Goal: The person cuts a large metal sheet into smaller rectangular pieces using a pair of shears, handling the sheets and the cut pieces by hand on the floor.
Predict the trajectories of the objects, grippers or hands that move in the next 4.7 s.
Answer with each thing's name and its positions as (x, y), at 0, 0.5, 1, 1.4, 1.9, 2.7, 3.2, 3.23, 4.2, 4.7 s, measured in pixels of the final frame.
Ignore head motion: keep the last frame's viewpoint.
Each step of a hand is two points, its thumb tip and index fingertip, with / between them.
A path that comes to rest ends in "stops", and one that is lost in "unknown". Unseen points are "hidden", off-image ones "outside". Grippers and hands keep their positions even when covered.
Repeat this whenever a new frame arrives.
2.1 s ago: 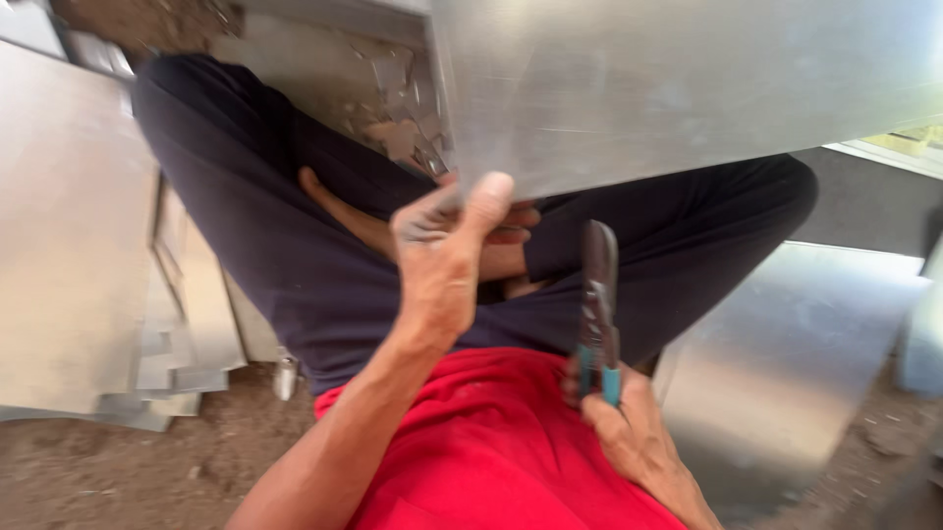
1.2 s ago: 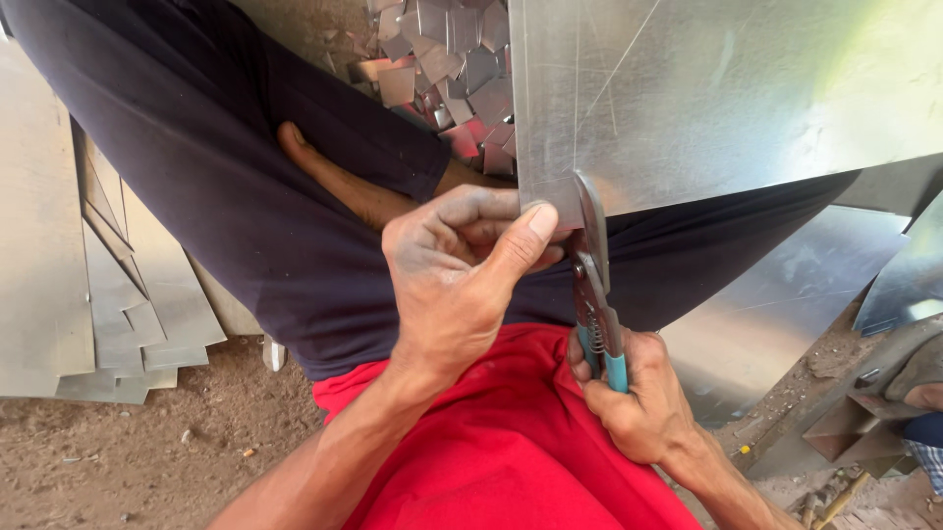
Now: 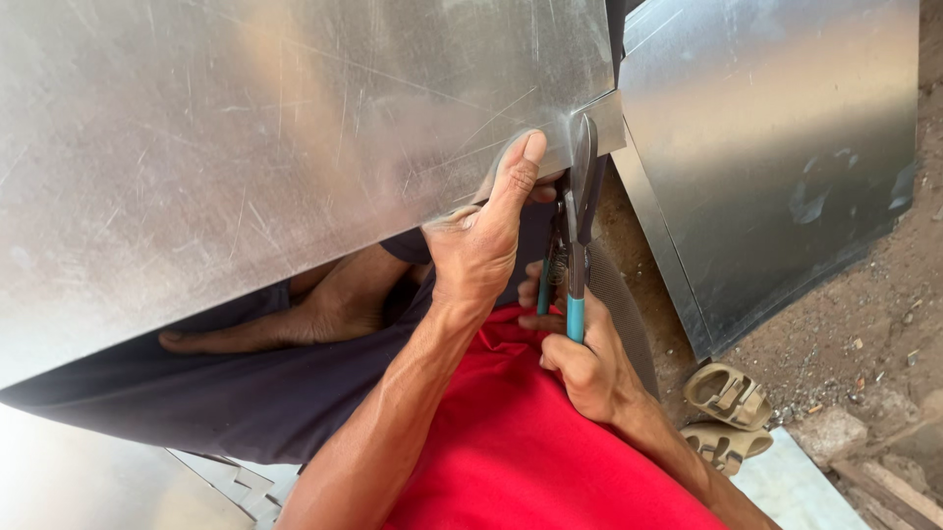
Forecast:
teal-handled shears: (572, 236) (605, 231) (617, 233) (409, 302) (199, 508) (306, 384) (348, 351) (348, 349) (430, 321) (364, 365)
large metal sheet: (295, 147) (152, 166) outside outside outside outside stops
large metal sheet: hidden hidden hidden (241, 110) (241, 110) outside outside outside outside (359, 22)
left hand: (533, 157)/(529, 134) (470, 185)/(468, 158) (320, 211)/(327, 184) (4, 468)/(50, 446) outside outside outside outside (130, 421)/(153, 397) (189, 413)/(205, 387)
right hand: (554, 348)/(530, 280) (643, 290)/(643, 265) (617, 313)/(602, 289) (538, 433)/(483, 403) outside (377, 445)/(367, 430) (414, 423)/(397, 408) (414, 422)/(396, 407) (468, 398)/(443, 385) (425, 471)/(379, 399)

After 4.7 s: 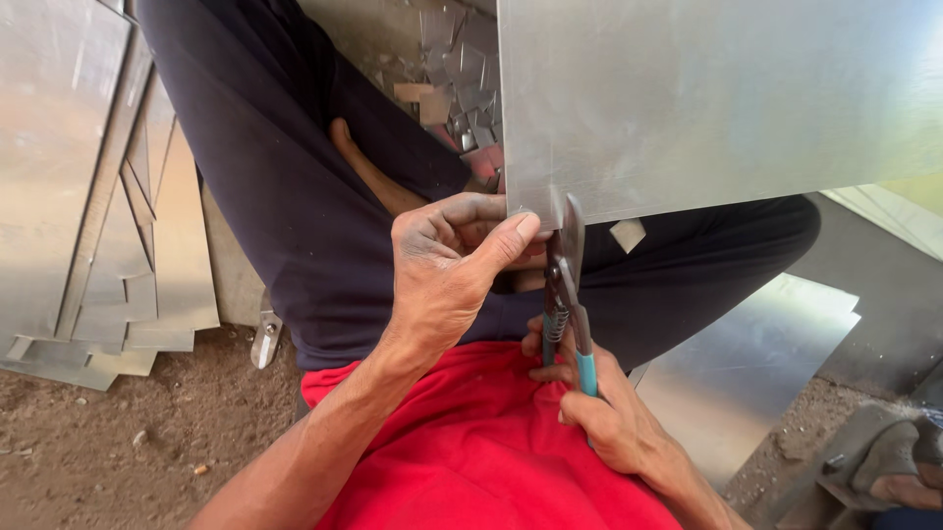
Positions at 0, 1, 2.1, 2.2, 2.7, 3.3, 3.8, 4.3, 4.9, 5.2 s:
teal-handled shears: (567, 297) (627, 331) (680, 306) (682, 315) (657, 328) (585, 277) (590, 277) (602, 317) (692, 322) (689, 317)
large metal sheet: (715, 100) (591, 117) (484, 65) (473, 62) (597, 60) (738, 121) (736, 138) (672, 132) (521, 77) (518, 77)
left hand: (526, 219)/(532, 212) (579, 143)/(564, 209) (728, 203)/(705, 187) (745, 210)/(715, 196) outside (564, 188)/(564, 175) (571, 190)/(568, 185) (608, 118)/(588, 177) (754, 247)/(749, 240) (754, 254)/(751, 246)
right hand: (571, 411)/(533, 330) (658, 412)/(623, 373) (693, 368)/(698, 362) (687, 374)/(688, 361) (632, 391)/(621, 384) (575, 392)/(540, 312) (581, 365)/(559, 340) (620, 397)/(603, 381) (648, 392)/(641, 324) (644, 371)/(634, 349)

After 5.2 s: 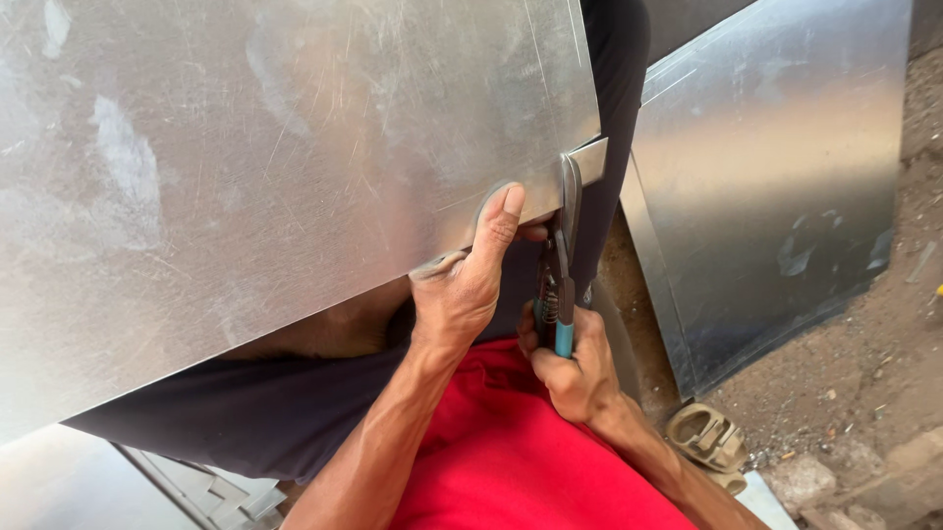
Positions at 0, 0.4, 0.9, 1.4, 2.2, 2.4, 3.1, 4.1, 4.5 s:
teal-handled shears: (563, 262) (589, 284) (563, 264) (469, 329) (429, 308) (428, 308) (574, 280) (636, 273) (579, 263)
large metal sheet: (280, 162) (221, 164) (178, 185) (238, 158) (224, 182) (284, 161) (299, 161) (264, 146) (212, 171)
left hand: (517, 203)/(523, 187) (554, 162)/(535, 142) outside (206, 333)/(218, 302) (195, 308)/(217, 313) (149, 196)/(222, 258) (518, 178)/(524, 162) (592, 176)/(572, 143) outside
right hand: (545, 353)/(527, 334) (595, 347)/(590, 331) (579, 340)/(578, 326) (510, 434)/(469, 377) (474, 391)/(466, 389) (473, 396)/(469, 392) (553, 374)/(529, 298) (624, 346)/(617, 323) (597, 331)/(596, 323)

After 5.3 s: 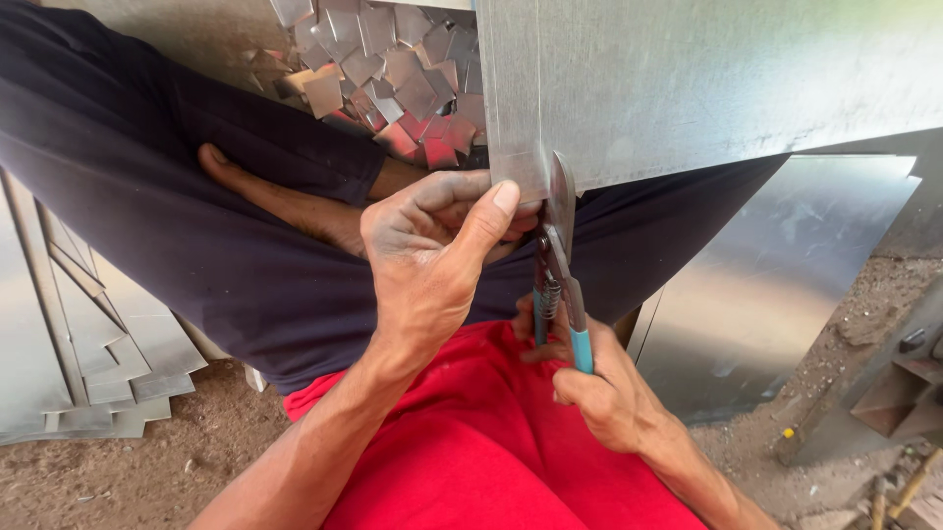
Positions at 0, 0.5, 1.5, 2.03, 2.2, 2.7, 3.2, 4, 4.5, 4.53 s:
teal-handled shears: (558, 265) (558, 272) (700, 290) (682, 289) (661, 276) (714, 280) (489, 329) (467, 315) (531, 307) (531, 304)
large metal sheet: (700, 81) (697, 93) (756, 43) (780, 17) outside (465, 6) (35, 265) outside stops
left hand: (503, 191)/(514, 181) (498, 44)/(479, 127) (731, 217)/(726, 199) (738, 193)/(715, 190) (690, 163)/(664, 172) (578, 144)/(590, 169) outside/(16, 452) outside (381, 215)/(394, 203) (385, 215)/(398, 203)
right hand: (566, 383)/(526, 309) (560, 360)/(554, 358) (670, 377)/(653, 301) (677, 347)/(681, 328) (675, 342)/(677, 329) (702, 341)/(671, 303) (544, 381)/(492, 352) (471, 392)/(453, 363) (552, 415)/(510, 355) (551, 415)/(507, 353)

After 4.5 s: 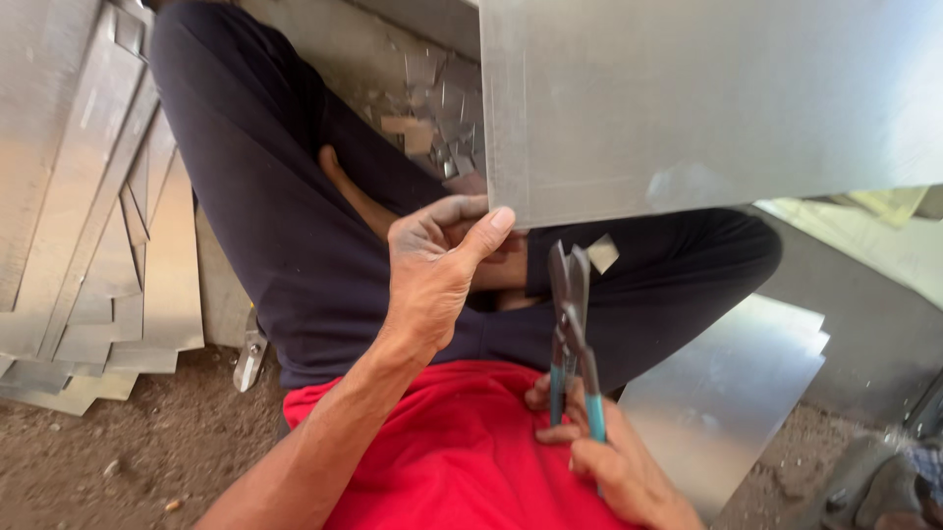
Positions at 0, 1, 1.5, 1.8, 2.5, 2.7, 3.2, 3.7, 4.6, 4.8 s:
teal-handled shears: (572, 339) (565, 313) (672, 352) (662, 330) (681, 341) (672, 362) (632, 350) (555, 310) (553, 300) (551, 295)
large metal sheet: (707, 103) (686, 151) (516, 116) (523, 134) (495, 130) (474, 114) (497, 133) (697, 153) (675, 158) (687, 152)
left hand: (505, 215)/(511, 211) (546, 135)/(515, 195) (628, 215)/(620, 238) (700, 241)/(699, 239) (675, 224)/(663, 222) (726, 256)/(717, 244) (159, 61)/(193, 63) (517, 212)/(523, 209) (516, 183)/(504, 212) (526, 72)/(498, 150)
right hand: (573, 441)/(535, 381) (572, 404)/(560, 389) (645, 439)/(616, 381) (624, 411)/(613, 345) (689, 404)/(694, 402) (646, 427)/(645, 408) (607, 413)/(594, 406) (558, 428)/(517, 366) (555, 381)/(543, 371) (551, 384)/(543, 379)

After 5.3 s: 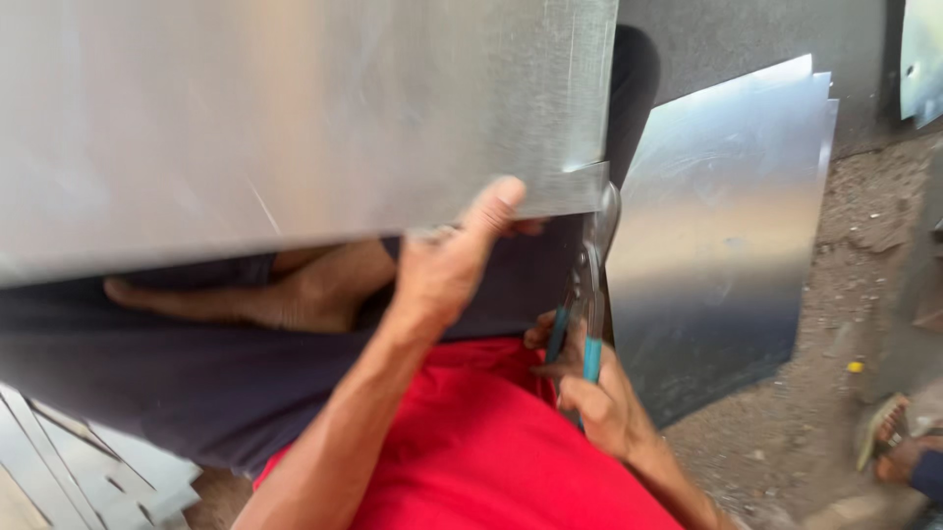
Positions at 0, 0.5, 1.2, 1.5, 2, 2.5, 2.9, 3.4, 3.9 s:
teal-handled shears: (588, 291) (588, 254) (582, 270) (563, 243) (548, 262) (362, 299) (346, 282) (358, 276) (546, 271)
large metal sheet: (302, 121) (359, 104) (254, 97) (186, 110) (295, 54) (240, 109) (217, 115) (265, 107) (224, 130)
left hand: (513, 188)/(518, 185) (562, 184)/(566, 173) (576, 145)/(565, 152) (506, 241)/(475, 172) (123, 212)/(144, 190) (161, 274)/(172, 250) (180, 265)/(184, 252) (63, 95)/(143, 176) (429, 163)/(447, 171)
right hand: (567, 384)/(540, 319) (577, 356)/(548, 299) (584, 349)/(578, 336) (568, 323)/(563, 303) (562, 341)/(566, 341) (410, 405)/(367, 348) (386, 397)/(354, 345) (388, 367)/(389, 363) (540, 365)/(507, 306)

